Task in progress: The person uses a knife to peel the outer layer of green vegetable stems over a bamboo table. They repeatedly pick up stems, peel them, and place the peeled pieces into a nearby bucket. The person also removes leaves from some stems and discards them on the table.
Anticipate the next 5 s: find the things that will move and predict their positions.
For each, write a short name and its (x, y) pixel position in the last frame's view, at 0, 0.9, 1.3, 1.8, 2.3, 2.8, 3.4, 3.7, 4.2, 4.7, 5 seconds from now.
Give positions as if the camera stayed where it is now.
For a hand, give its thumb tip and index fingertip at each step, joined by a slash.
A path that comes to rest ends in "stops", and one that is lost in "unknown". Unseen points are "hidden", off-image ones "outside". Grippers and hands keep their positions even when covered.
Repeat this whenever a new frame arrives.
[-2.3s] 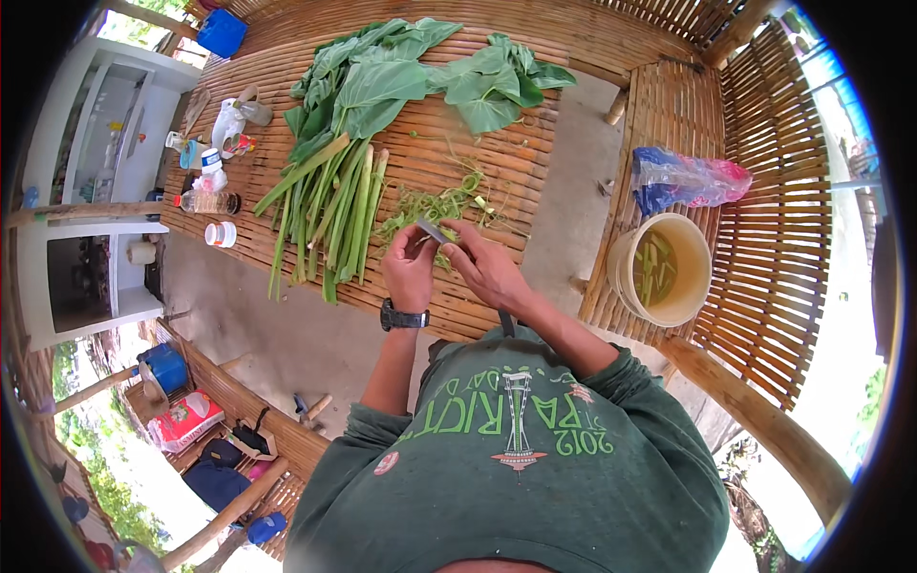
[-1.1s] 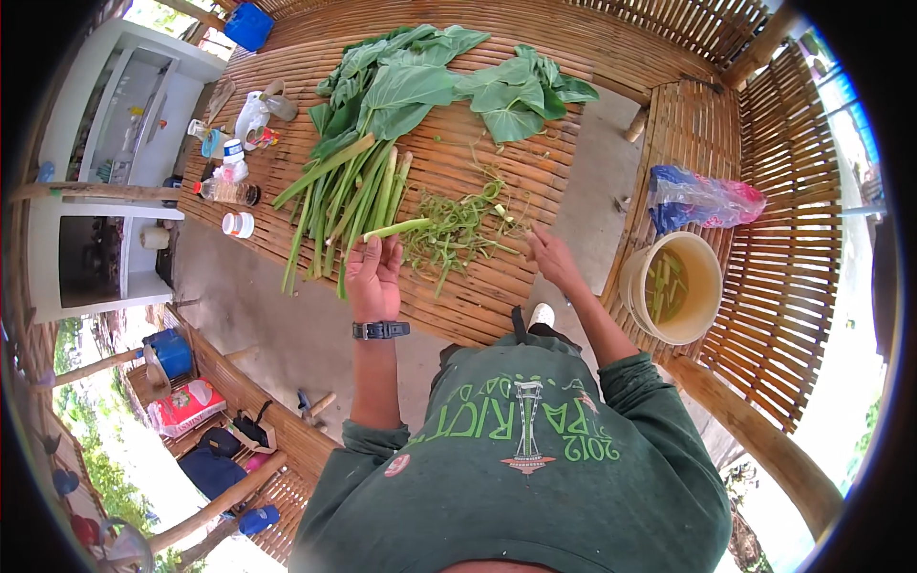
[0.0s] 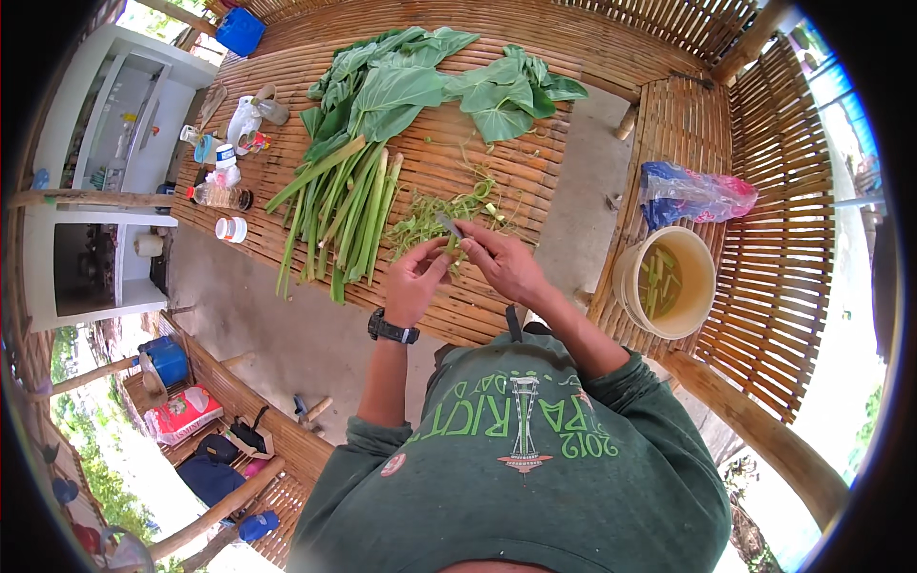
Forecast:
kitchen knife: (453, 229) (469, 244) (478, 251) (477, 278) (534, 292) (626, 315) (467, 232) (420, 223) (421, 218) (429, 217) (451, 216)
short green stem piece: (450, 251) (451, 260) (452, 271) (390, 286) (505, 298) hidden hidden hidden hidden hidden hidden
short thin green stem piece: hidden hidden hidden (492, 246) (492, 246) (524, 236) (435, 206) (410, 218) (413, 224) (411, 225) (406, 228)
left hand: (445, 253)/(447, 242) (446, 263)/(449, 256) (445, 273)/(452, 271) (378, 273)/(379, 268) (494, 290)/(492, 285) (507, 254)/(512, 247) (434, 218)/(438, 208) (421, 221)/(420, 210) (417, 223)/(418, 216) (414, 226)/(415, 217) (412, 229)/(412, 217)
right hand: (465, 243)/(458, 221) (468, 255)/(467, 251) (460, 265)/(467, 273) (479, 287)/(480, 283) (518, 300)/(522, 308) (607, 307)/(608, 307) (464, 244)/(471, 227) (421, 242)/(437, 213) (420, 236)/(439, 209) (415, 230)/(430, 223) (425, 223)/(432, 226)

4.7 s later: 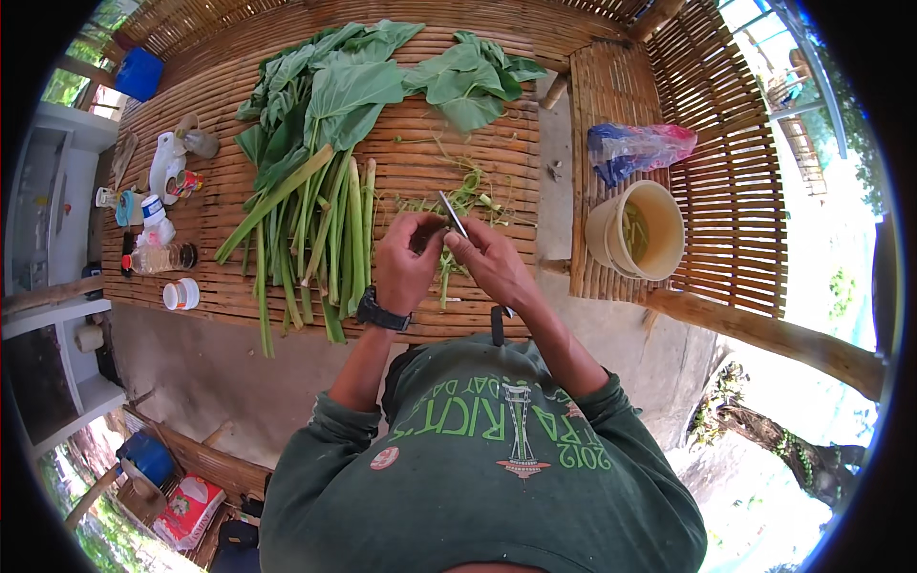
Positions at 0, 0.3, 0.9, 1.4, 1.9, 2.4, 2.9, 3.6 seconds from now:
kitchen knife: (456, 219) (481, 214) (494, 216) (477, 212) (422, 225) (417, 225) (463, 200) (409, 231)
short thin green stem piece: (437, 232) (434, 236) (437, 225) (405, 210) (409, 236) (409, 236) (415, 213) (414, 212)
left hand: (442, 232)/(438, 222) (440, 236)/(441, 223) (424, 228)/(425, 218) (402, 219)/(390, 204) (420, 229)/(413, 212) (419, 230)/(413, 212) (411, 224)/(405, 211) (411, 224)/(403, 208)
right hand: (449, 236)/(452, 225) (455, 226)/(457, 229) (476, 224)/(475, 231) (478, 231)/(486, 208) (435, 249)/(432, 217) (434, 249)/(429, 219) (476, 215)/(458, 203) (429, 252)/(427, 209)

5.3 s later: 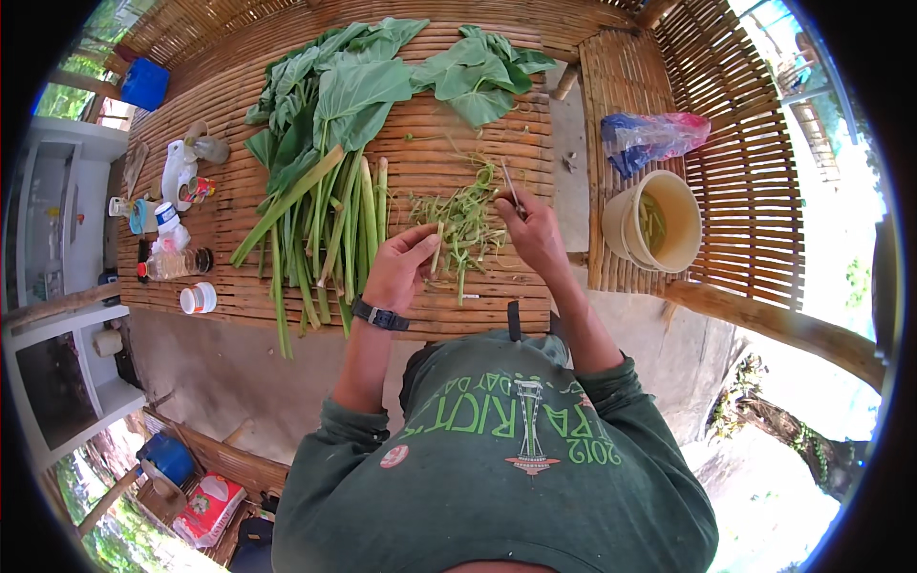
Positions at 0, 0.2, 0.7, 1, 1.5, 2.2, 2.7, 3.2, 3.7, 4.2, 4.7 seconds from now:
kitchen knife: (513, 193) (513, 211) (607, 251) (644, 258) (499, 234) (479, 239) (464, 244) (460, 222) (453, 246) (466, 230) (481, 211)
short thin green stem piece: (437, 246) (436, 262) (599, 244) hidden hidden hidden hidden hidden hidden hidden hidden
long green stalk with brownish tip: (368, 215) (368, 215) (368, 215) (357, 208) (392, 233) (504, 184) (517, 178) stops
thick green stalk with pale end: hidden hidden hidden hidden (381, 210) (389, 225) (444, 224) (437, 235) (416, 243) (405, 223) (390, 217)
slender green stalk: (383, 212) (383, 212) (383, 212) (383, 212) (403, 243) (389, 227) stops
narrow cut green stalk section: hidden hidden hidden hidden hidden hidden hidden hidden hidden (430, 226) (461, 198)
left hand: (432, 238)/(436, 228) (437, 254)/(433, 250) (470, 254)/(459, 239) (390, 234)/(370, 216) (381, 233)/(377, 219) (380, 236)/(387, 224) (441, 238)/(438, 233) (443, 241)/(442, 232) (401, 207)/(408, 214) (402, 229)/(410, 230) (409, 234)/(395, 216)
right hand: (499, 205)/(498, 199) (507, 227)/(510, 214) (592, 243)/(586, 247) (631, 246)/(627, 250) (475, 249)/(481, 242) (496, 178)/(512, 179) (462, 254)/(466, 243) (466, 226)/(471, 250) (446, 273)/(452, 266) (465, 257)/(469, 265) (486, 229)/(497, 220)

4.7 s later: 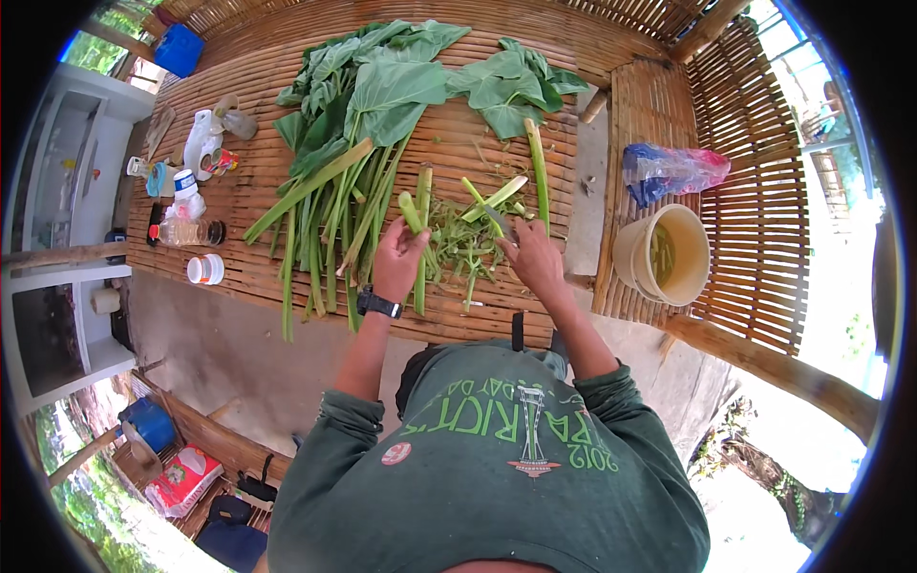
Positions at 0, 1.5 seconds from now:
kitchen knife: (500, 222) (437, 264)
thick green stalk with pale end: (411, 215) (430, 213)
left hand: (427, 235)/(415, 215) (423, 211)/(441, 216)
right hand: (502, 240)/(514, 233) (451, 283)/(446, 242)

